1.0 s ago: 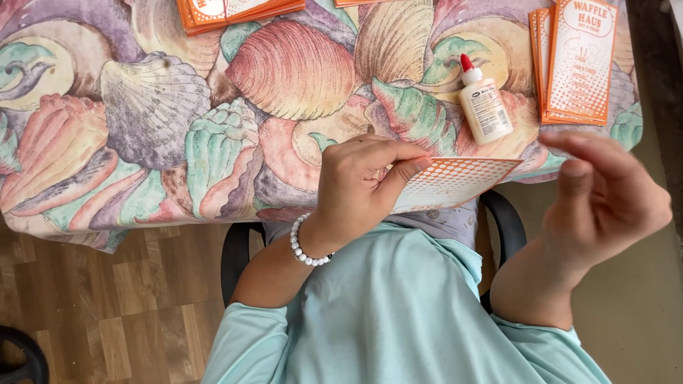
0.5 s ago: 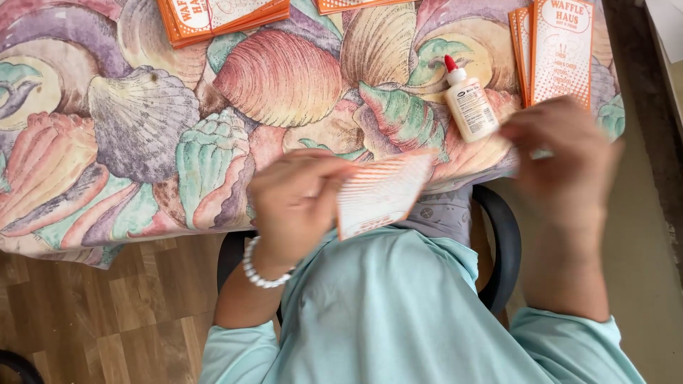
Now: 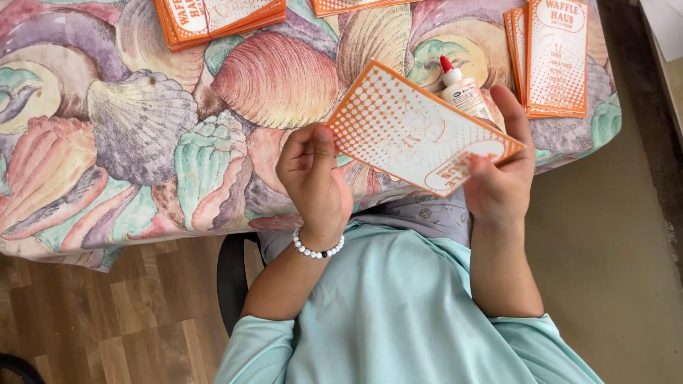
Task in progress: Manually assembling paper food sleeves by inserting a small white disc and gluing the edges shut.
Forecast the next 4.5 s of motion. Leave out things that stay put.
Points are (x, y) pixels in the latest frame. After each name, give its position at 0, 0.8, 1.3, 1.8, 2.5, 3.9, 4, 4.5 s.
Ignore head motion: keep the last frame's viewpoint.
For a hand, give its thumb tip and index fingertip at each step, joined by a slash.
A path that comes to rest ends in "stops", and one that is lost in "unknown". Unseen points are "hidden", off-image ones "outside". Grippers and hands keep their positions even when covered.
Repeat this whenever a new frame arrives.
orange and white paper sleeve: (419, 129) (449, 159) (459, 157) (453, 165) (452, 163) (409, 151) (410, 152) (420, 155)
left hand: (321, 130)/(326, 130) (377, 136)/(375, 132) (377, 132)/(378, 127) (372, 136)/(373, 133) (375, 142)/(379, 137) (317, 132)/(316, 131) (316, 132)/(315, 131) (316, 138)/(315, 135)
right hand: (471, 157)/(506, 83) (524, 135)/(591, 100) (536, 136)/(647, 94) (540, 134)/(646, 96) (545, 142)/(626, 90) (464, 155)/(536, 59) (463, 134)/(537, 66) (510, 125)/(584, 71)

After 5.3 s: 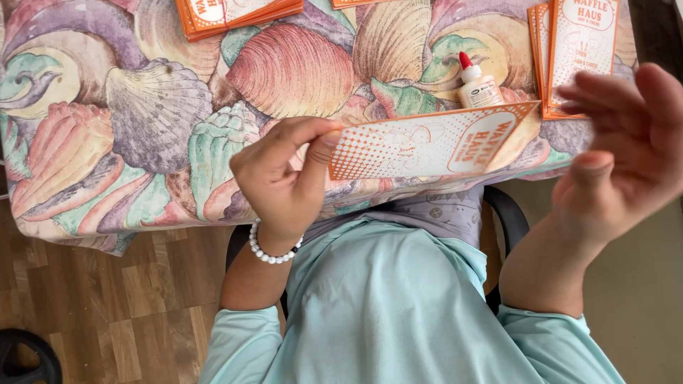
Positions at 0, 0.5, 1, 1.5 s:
orange and white paper sleeve: (427, 143) (414, 171) (406, 134) (413, 143)
left hand: (334, 128)/(335, 126) (393, 151)/(396, 149) (306, 125)/(310, 126) (310, 134)/(305, 129)
right hand: (573, 166)/(634, 76) (425, 144)/(438, 144) (646, 115)/(632, 118) (512, 108)/(570, 75)

